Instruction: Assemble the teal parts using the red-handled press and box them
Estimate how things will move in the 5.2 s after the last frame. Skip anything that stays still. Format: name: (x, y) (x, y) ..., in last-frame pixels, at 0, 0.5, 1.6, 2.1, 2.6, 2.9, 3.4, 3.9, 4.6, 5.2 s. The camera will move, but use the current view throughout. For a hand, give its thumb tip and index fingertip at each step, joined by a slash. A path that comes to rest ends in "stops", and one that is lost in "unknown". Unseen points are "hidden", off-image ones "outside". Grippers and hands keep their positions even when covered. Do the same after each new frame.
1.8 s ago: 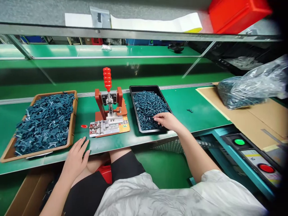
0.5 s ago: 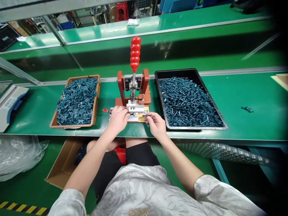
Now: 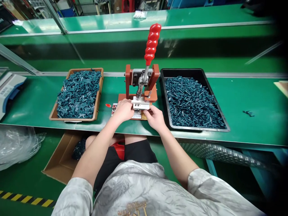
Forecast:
large red press handle: (152, 44) (152, 44) (152, 44) (152, 44) (152, 91) (152, 37) (149, 45) stops
small red toggle clamp lever: (108, 106) (108, 106) (117, 106) hidden hidden hidden (118, 105) (104, 107) stops
teal plastic pin: (144, 110) hidden hidden hidden hidden hidden hidden hidden (97, 143) hidden
flat teal plastic piece: (134, 110) (133, 112) (136, 113) hidden hidden hidden hidden hidden (98, 141) hidden
left hand: (131, 109)/(133, 107) (134, 113)/(135, 110) (129, 98)/(128, 89) (137, 48)/(136, 26) (166, 84)/(176, 81) (154, 37)/(165, 3) (120, 101)/(121, 99) (106, 98)/(111, 98) (99, 137)/(103, 136) (84, 115)/(85, 113)
right hand: (144, 110)/(143, 110) (139, 110)/(137, 107) (140, 110)/(138, 108) (141, 109)/(139, 109) unknown

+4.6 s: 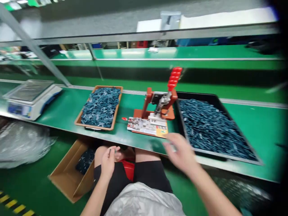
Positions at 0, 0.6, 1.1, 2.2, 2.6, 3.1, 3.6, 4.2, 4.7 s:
large red press handle: (174, 79) (174, 79) (174, 79) (174, 79) (174, 79) (174, 79) (174, 79) (174, 79) (175, 106)
small red toggle clamp lever: (125, 119) (125, 119) (125, 119) (125, 119) (125, 119) (125, 119) (135, 117) hidden hidden
flat teal plastic piece: hidden (101, 123) hidden (148, 124) (147, 125) (147, 125) (149, 126) hidden hidden
teal plastic pin: hidden (194, 135) (185, 133) (160, 133) (156, 127) (152, 126) hidden hidden hidden
left hand: (112, 147)/(114, 147) (102, 124)/(103, 122) unknown
right hand: (164, 143)/(160, 137) (190, 133)/(191, 135) (184, 134)/(179, 133) (162, 133)/(161, 132) (157, 126)/(156, 124) (153, 125)/(150, 122) (153, 125)/(149, 123) (155, 125)/(152, 123) unknown

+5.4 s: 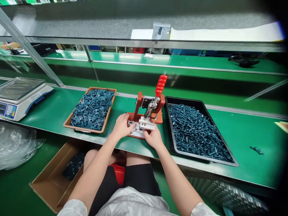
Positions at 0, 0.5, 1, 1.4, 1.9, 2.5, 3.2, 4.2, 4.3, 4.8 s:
small red toggle clamp lever: (126, 122) (114, 123) stops
flat teal plastic piece: hidden hidden (133, 151) (80, 158) hidden hidden hidden hidden hidden hidden
teal plastic pin: hidden hidden (134, 151) (80, 161) hidden hidden hidden hidden hidden hidden
flat teal plastic piece: hidden hidden hidden hidden (95, 125) (96, 120) (120, 126) (140, 128) stops
teal plastic pin: hidden hidden hidden hidden (185, 138) (157, 141) (153, 136) (151, 132) (147, 131) (144, 131)
left hand: (133, 122)/(131, 116) (116, 114)/(119, 115) (131, 152)/(128, 143) (87, 154)/(85, 153) (97, 127)/(96, 123) (98, 119)/(97, 122) (120, 124)/(121, 125) (140, 129)/(140, 129) stops
right hand: (144, 130)/(142, 126) (145, 129)/(141, 126) (139, 149)/(136, 150) (177, 141)/(178, 139) (182, 137)/(185, 140) (156, 140)/(157, 142) (153, 136)/(152, 138) (151, 132)/(150, 130) (148, 131)/(147, 128) (144, 129)/(142, 126)

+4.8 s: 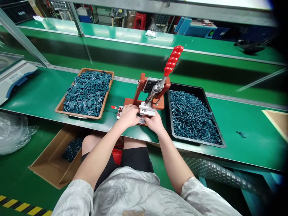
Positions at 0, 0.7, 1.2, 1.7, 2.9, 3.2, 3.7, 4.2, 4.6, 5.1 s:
large red press handle: (173, 61) (173, 61) (173, 61) (173, 61) (169, 95) (168, 59) (170, 63) stops
small red toggle clamp lever: (113, 107) (113, 107) (119, 108) (125, 108) hidden hidden (124, 109) (118, 107) stops
left hand: (139, 117)/(139, 114) (140, 117)/(141, 114) (130, 108)/(130, 104) (139, 104)/(135, 93) (180, 91)/(190, 87) (176, 57)/(180, 40) (130, 107)/(129, 105) (117, 100)/(124, 102) (119, 101)/(124, 102) (121, 101)/(126, 104)
right hand: (143, 115)/(141, 111) (143, 114)/(141, 113) (143, 115)/(141, 114) (145, 115)/(143, 115) (146, 115)/(145, 116) (144, 114)/(143, 116) (141, 114)/(138, 112) (143, 113)/(141, 110) (145, 115)/(144, 111) (145, 115)/(144, 113)

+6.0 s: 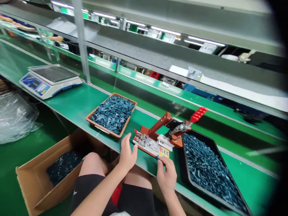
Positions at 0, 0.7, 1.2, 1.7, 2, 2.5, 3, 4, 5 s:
flat teal plastic piece: (158, 158) (83, 157) hidden hidden hidden hidden hidden hidden hidden
teal plastic pin: (160, 159) (81, 160) hidden hidden hidden hidden hidden hidden hidden
flat teal plastic piece: hidden hidden (114, 124) (115, 119) (110, 116) (154, 144) (153, 143) (155, 144) hidden
teal plastic pin: hidden hidden (188, 166) (193, 159) (168, 156) (168, 159) (165, 153) (156, 148) hidden
left hand: (136, 146)/(132, 136) (89, 155)/(89, 155) (115, 125)/(117, 123) (116, 119)/(116, 119) (113, 116)/(113, 115) (152, 143)/(153, 145) (152, 142)/(154, 142) (152, 140)/(153, 138) (177, 133)/(173, 118)
right hand: (158, 161)/(156, 159) (189, 160)/(185, 158) (185, 163)/(187, 166) (196, 160)/(191, 158) (169, 159)/(166, 159) (167, 160)/(165, 160) (167, 154)/(165, 152) (157, 146)/(156, 143) (160, 148)/(157, 143)

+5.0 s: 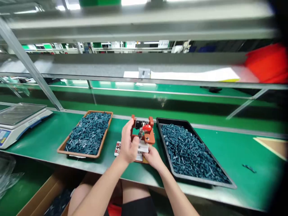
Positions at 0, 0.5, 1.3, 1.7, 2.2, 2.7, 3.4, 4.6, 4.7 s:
large red press handle: (147, 128) (145, 134) (139, 112) stops
small red toggle clamp lever: hidden hidden (123, 146) (110, 143) (108, 144) stops
flat teal plastic piece: hidden hidden hidden hidden hidden hidden (99, 145) (93, 142) (93, 142)
left hand: (137, 136)/(134, 121) (151, 131)/(157, 124) (124, 145)/(127, 144) (115, 137)/(121, 139) (114, 153)/(111, 147) (93, 184)/(95, 183) (98, 147)/(98, 145) (93, 142)/(96, 140) (92, 143)/(96, 141)

